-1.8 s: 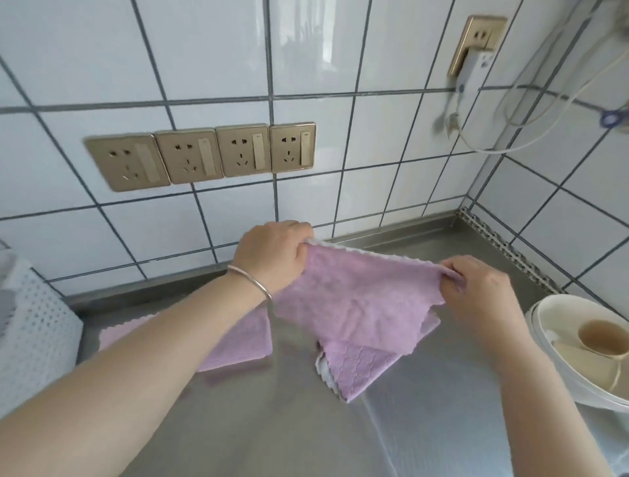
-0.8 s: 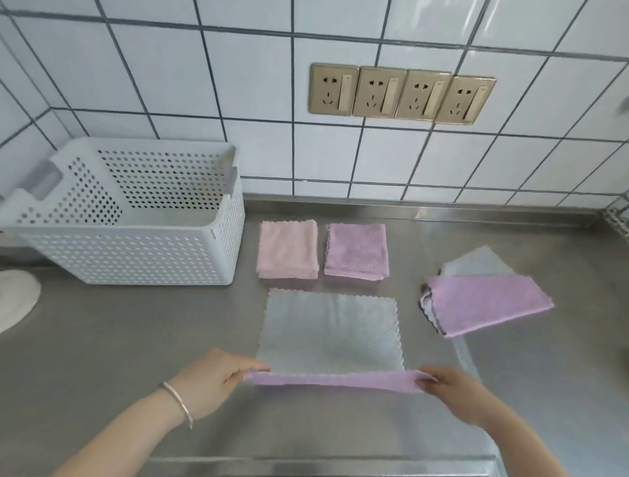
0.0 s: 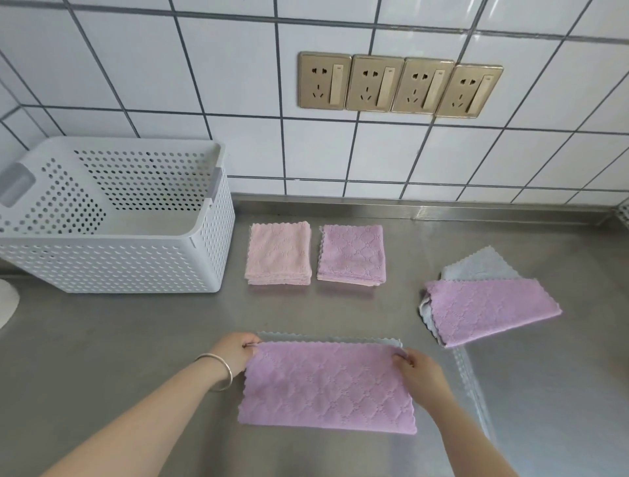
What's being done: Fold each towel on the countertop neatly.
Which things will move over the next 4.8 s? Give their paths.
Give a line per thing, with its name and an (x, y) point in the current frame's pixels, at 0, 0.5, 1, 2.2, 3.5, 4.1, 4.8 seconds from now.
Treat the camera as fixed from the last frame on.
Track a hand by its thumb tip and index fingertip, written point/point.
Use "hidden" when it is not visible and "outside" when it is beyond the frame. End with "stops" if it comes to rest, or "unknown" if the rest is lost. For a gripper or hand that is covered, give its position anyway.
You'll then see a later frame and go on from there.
purple and grey towel: (327, 386) (325, 375) (332, 372) (300, 361) (289, 365) (286, 380) (284, 240)
left hand: (249, 351)/(263, 352) (256, 325)/(261, 325) (322, 387)/(317, 348) (299, 335)/(298, 355) (280, 381)/(269, 365) (255, 367)/(248, 374) (249, 237)/(251, 230)
right hand: (397, 358)/(394, 365) (394, 345)/(393, 353) (398, 382)/(418, 365) (302, 404)/(295, 375) (290, 391)/(306, 344) (313, 376)/(320, 365) (317, 231)/(317, 237)

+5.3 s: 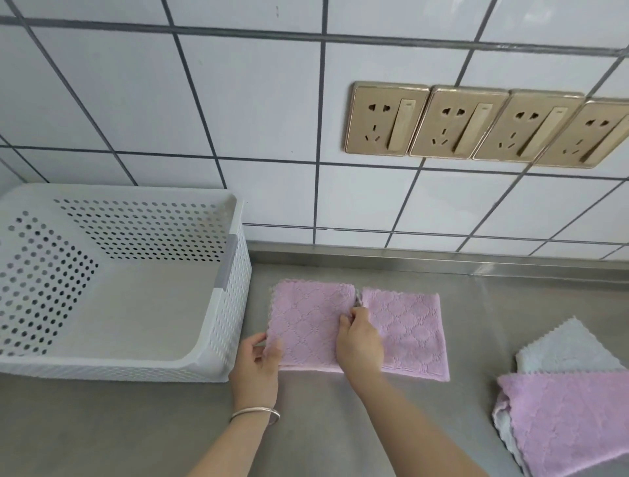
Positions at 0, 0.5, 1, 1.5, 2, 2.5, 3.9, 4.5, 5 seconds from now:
purple and grey towel: (568, 405) (568, 405) (585, 407) (552, 430) (455, 464) outside outside outside outside
left hand: (283, 339)/(273, 337) (360, 383)/(362, 361) (497, 432)/(493, 427) outside/(532, 461) (358, 391)/(315, 414) outside (269, 454)/outside outside outside
right hand: (349, 313)/(351, 312) (494, 421)/(492, 400) (539, 400)/(506, 362) (603, 442)/(583, 443) outside outside outside outside outside

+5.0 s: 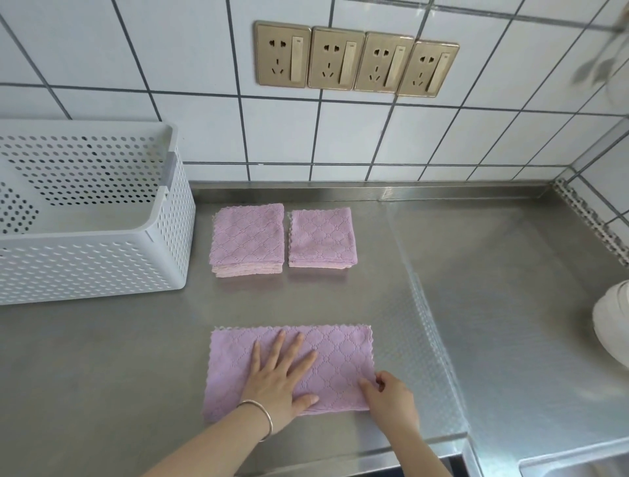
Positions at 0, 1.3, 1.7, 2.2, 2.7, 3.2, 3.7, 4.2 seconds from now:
purple and grey towel: (292, 371) (276, 368) (262, 366) (250, 366) (252, 370) (251, 369) (253, 370) (269, 322)
left hand: (313, 398)/(307, 360) (326, 344)/(329, 327) (290, 337)/(282, 362) (218, 345)/(221, 360) (221, 352)/(217, 352) (214, 344)/(211, 356) (221, 351)/(203, 355) (239, 308)/(228, 313)
right hand: (362, 379)/(370, 390) (343, 365)/(349, 366) (293, 374)/(288, 367) (280, 409)/(265, 361) (279, 411)/(267, 365) (276, 423)/(260, 379) (285, 370)/(295, 357) (301, 328)/(307, 336)

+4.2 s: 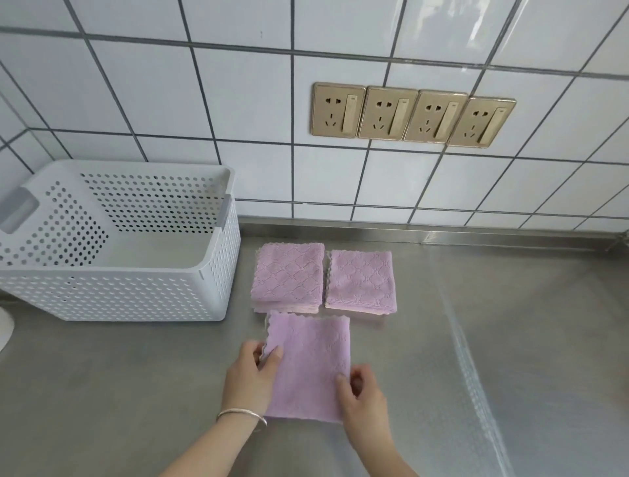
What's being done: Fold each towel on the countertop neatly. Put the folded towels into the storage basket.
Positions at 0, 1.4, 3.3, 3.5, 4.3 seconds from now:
purple and grey towel: (307, 366) (368, 281) (139, 250) (138, 248) (139, 245)
stack of folded purple and pink towels: (361, 281) (374, 312) (122, 269) (118, 266) hidden
left hand: (279, 348)/(268, 351) (350, 271)/(327, 257) (106, 235)/(106, 231) (111, 231)/(107, 203) (126, 264)/(133, 218)
right hand: (338, 376)/(344, 386) (385, 267)/(385, 286) (154, 246)/(162, 253) (152, 241)/(159, 252) (167, 222)/(176, 219)

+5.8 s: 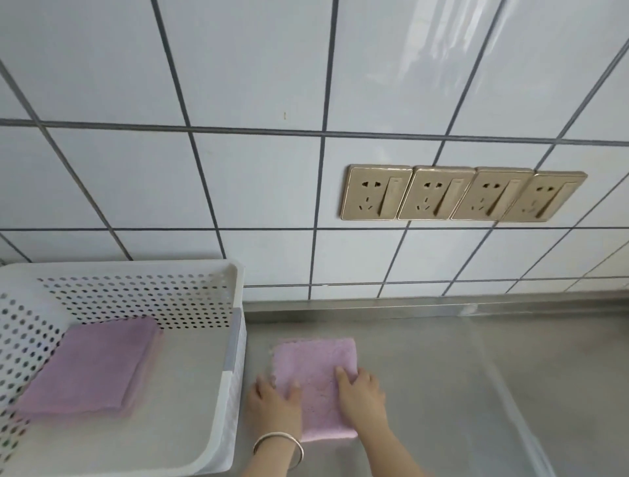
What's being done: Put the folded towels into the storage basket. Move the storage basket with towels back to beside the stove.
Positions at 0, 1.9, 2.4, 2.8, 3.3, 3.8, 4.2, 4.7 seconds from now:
purple and grey towel: (316, 386) hidden hidden hidden (168, 361) (164, 372) stops
white perforated storage basket: (118, 369) (118, 369) (118, 369) (118, 369) (118, 369) (118, 369) (101, 378) (100, 387)

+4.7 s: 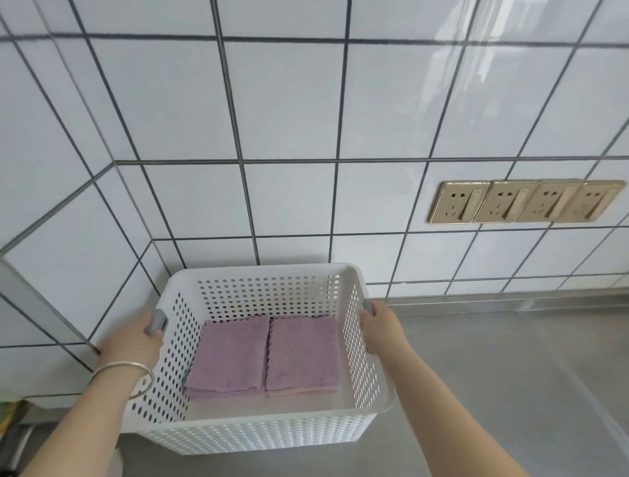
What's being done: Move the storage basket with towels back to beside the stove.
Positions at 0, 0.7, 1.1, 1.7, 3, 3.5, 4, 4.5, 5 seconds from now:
purple and grey towel: (304, 352) (434, 444) outside hidden hidden hidden hidden hidden hidden
purple and grey towel: (230, 355) (330, 412) outside hidden hidden hidden hidden hidden hidden
stack of folded pink towels: (302, 390) outside outside hidden hidden hidden hidden hidden hidden
white perforated storage basket: (260, 356) (387, 446) outside hidden hidden hidden hidden hidden hidden
left hand: (148, 329)/(152, 341) (269, 377)/(286, 359) (282, 450)/(301, 476) unknown
right hand: (364, 313)/(356, 311) (578, 442)/(572, 435) outside unknown

